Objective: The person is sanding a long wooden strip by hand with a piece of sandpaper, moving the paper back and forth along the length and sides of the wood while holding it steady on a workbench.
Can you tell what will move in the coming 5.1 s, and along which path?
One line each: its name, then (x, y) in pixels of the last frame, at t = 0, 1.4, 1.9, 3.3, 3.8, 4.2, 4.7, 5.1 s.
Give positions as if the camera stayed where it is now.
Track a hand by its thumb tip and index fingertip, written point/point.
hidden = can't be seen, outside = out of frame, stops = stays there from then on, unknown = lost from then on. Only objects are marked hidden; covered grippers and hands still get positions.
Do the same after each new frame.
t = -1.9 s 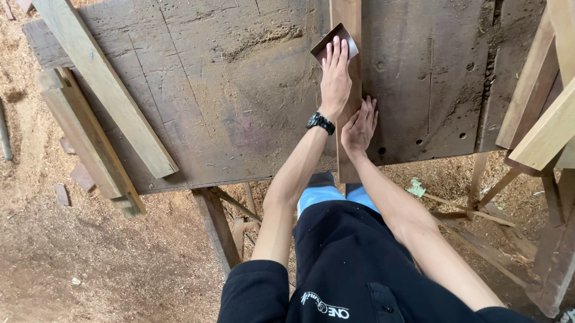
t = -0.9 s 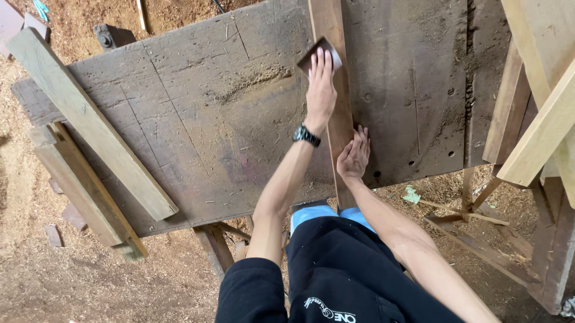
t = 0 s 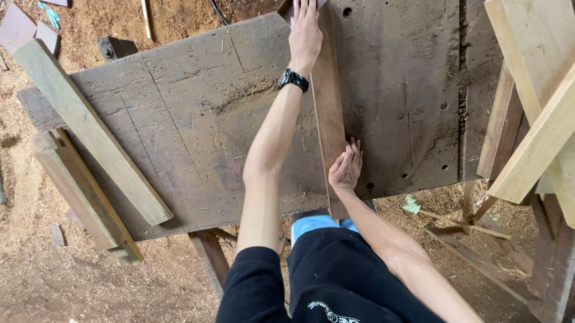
dark brown sandpaper piece: (298, 9) (314, 7) hidden (314, 4) (321, 0) outside outside hidden
long reddish-brown wooden strip: (329, 103) (325, 112) (325, 112) (332, 114) (334, 114) (332, 112) stops
left hand: (314, 13)/outside (315, 27)/(331, 0) (314, 25)/(327, 1) (319, 19)/outside (323, 24)/outside (326, 21)/outside (328, 19)/outside (329, 8)/outside

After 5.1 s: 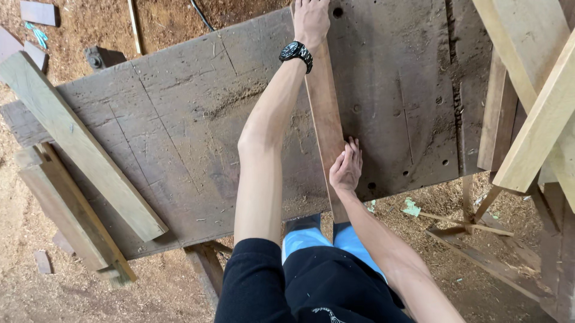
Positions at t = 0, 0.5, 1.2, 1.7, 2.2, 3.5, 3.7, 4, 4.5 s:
dark brown sandpaper piece: hidden hidden (298, 20) (310, 29) (318, 62) (317, 104) (319, 123) (319, 116) (318, 138)
long reddish-brown wooden strip: (325, 109) (324, 108) (330, 108) (334, 109) (341, 108) (331, 118) (333, 117) (332, 103) (330, 99)
left hand: (321, 11)/outside (317, 8)/outside (308, 33)/(307, 16) (323, 31)/(319, 14) (332, 75)/(327, 58) (328, 111)/(324, 95) (331, 134)/(328, 117) (331, 124)/(326, 108) (331, 143)/(326, 128)
right hand: (344, 154)/(346, 143) (344, 151)/(346, 141) (345, 151)/(349, 139) (349, 149)/(353, 138) (351, 150)/(355, 138) (327, 193)/(333, 166) (328, 196)/(337, 169) (343, 186)/(339, 162) (350, 180)/(339, 160)

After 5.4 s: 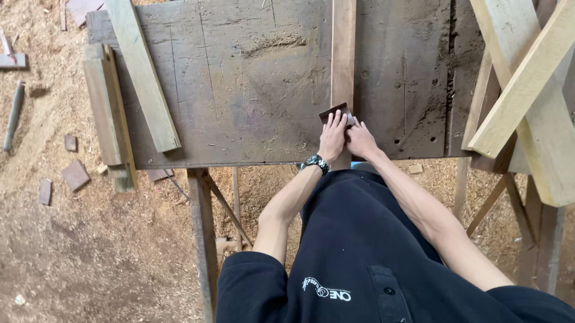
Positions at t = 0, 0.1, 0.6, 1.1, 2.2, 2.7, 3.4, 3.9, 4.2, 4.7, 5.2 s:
dark brown sandpaper piece: (336, 117) (339, 115) (339, 116) (336, 122) hidden (342, 75) (337, 89) (335, 74) (333, 86) (329, 90) (325, 89)
left hand: (342, 132)/(345, 114) (344, 130)/(348, 112) (343, 134)/(348, 117) (340, 135)/(342, 133) (379, 76)/(368, 62) (347, 135)/(343, 117) (346, 136)/(341, 116) (342, 138)/(339, 116) (343, 137)/(337, 114) (342, 137)/(333, 113) (340, 134)/(331, 111)
right hand: (346, 138)/(345, 131) (347, 138)/(345, 127) (352, 139)/(352, 127) (344, 137)/(339, 124) (342, 111)/(337, 93) (343, 90)/(334, 77) (342, 105)/(328, 90) (341, 89)/(326, 76) (340, 98)/(324, 85) (335, 101)/(322, 93) (336, 100)/(321, 97)

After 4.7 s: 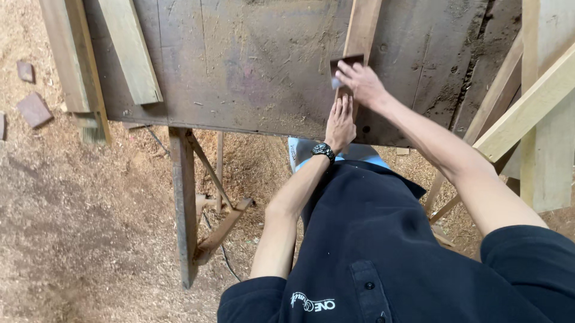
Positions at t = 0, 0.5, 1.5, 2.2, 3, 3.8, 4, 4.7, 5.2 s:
dark brown sandpaper piece: (347, 70) (343, 69) (345, 69) (370, 60) (371, 70) (377, 51) (371, 74) (380, 39) (381, 42)
long reddish-brown wooden strip: (359, 40) (358, 38) (362, 37) (360, 61) (364, 50) (362, 53) (363, 51) (363, 49) (366, 44)
left hand: (351, 124)/(347, 97) (350, 122)/(346, 96) (346, 123)/(351, 100) (347, 128)/(354, 107) (353, 122)/(359, 82) stops
right hand: (351, 84)/(338, 73) (353, 83)/(337, 77) (357, 79)/(340, 73) (368, 82)/(361, 61) (364, 84)/(366, 69) (369, 68)/(375, 52) (363, 88)/(367, 73) (369, 54)/(374, 38) (370, 59)/(374, 43)

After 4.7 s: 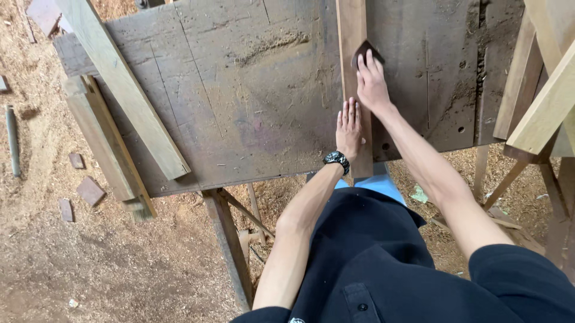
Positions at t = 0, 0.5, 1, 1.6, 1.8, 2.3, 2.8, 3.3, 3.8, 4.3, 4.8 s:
dark brown sandpaper piece: (367, 56) (370, 58) (367, 28) outside (365, 39) (366, 56) (365, 19) outside outside (362, 24) (358, 4)
left hand: (361, 139)/(355, 102) (363, 140)/(357, 102) (362, 137)/(357, 98) (363, 136)/(358, 96) (363, 132)/(358, 93) (363, 134)/(358, 96) (362, 138)/(356, 102) (356, 127)/(354, 101) (352, 128)/(352, 102) (356, 119)/(355, 96) (362, 135)/(357, 97)
right hand: (360, 73)/(360, 56) (363, 77)/(362, 61) (361, 50)/(360, 31) (358, 0)/outside (362, 58)/(358, 43) (366, 72)/(364, 57) (360, 37)/(359, 20) (355, 5)/outside (351, 13)/outside (356, 44)/(356, 25) (353, 26)/(349, 8)

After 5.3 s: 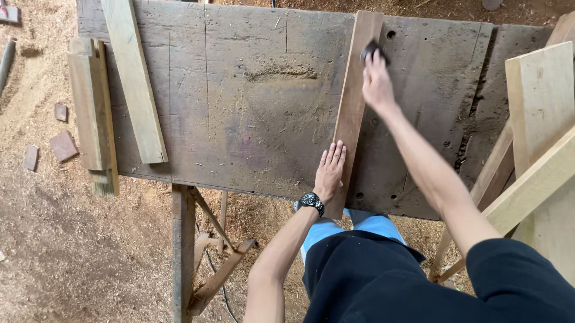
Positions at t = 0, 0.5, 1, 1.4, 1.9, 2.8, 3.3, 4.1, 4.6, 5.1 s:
dark brown sandpaper piece: (374, 54) (377, 77) (369, 124) (363, 163) (359, 178) (356, 154) (361, 137) (356, 162) stops
long reddish-brown wooden strip: (351, 112) (353, 120) (352, 130) (355, 130) (355, 131) (346, 124) stops
left hand: (337, 179)/(344, 145) (339, 183)/(346, 150) (343, 191)/(346, 155) (338, 191)/(346, 157) (336, 185)/(345, 157) (337, 189)/(341, 153) (337, 192)/(341, 155) (338, 189)/(341, 154) (330, 172)/(338, 154) (333, 196)/(336, 157)
right hand: (366, 70)/(369, 55) (368, 93)/(369, 77) (359, 139)/(362, 125) (354, 175)/(357, 162) (352, 191)/(352, 177) (352, 169)/(350, 154) (355, 151)/(356, 136) (351, 175)/(350, 161) stops

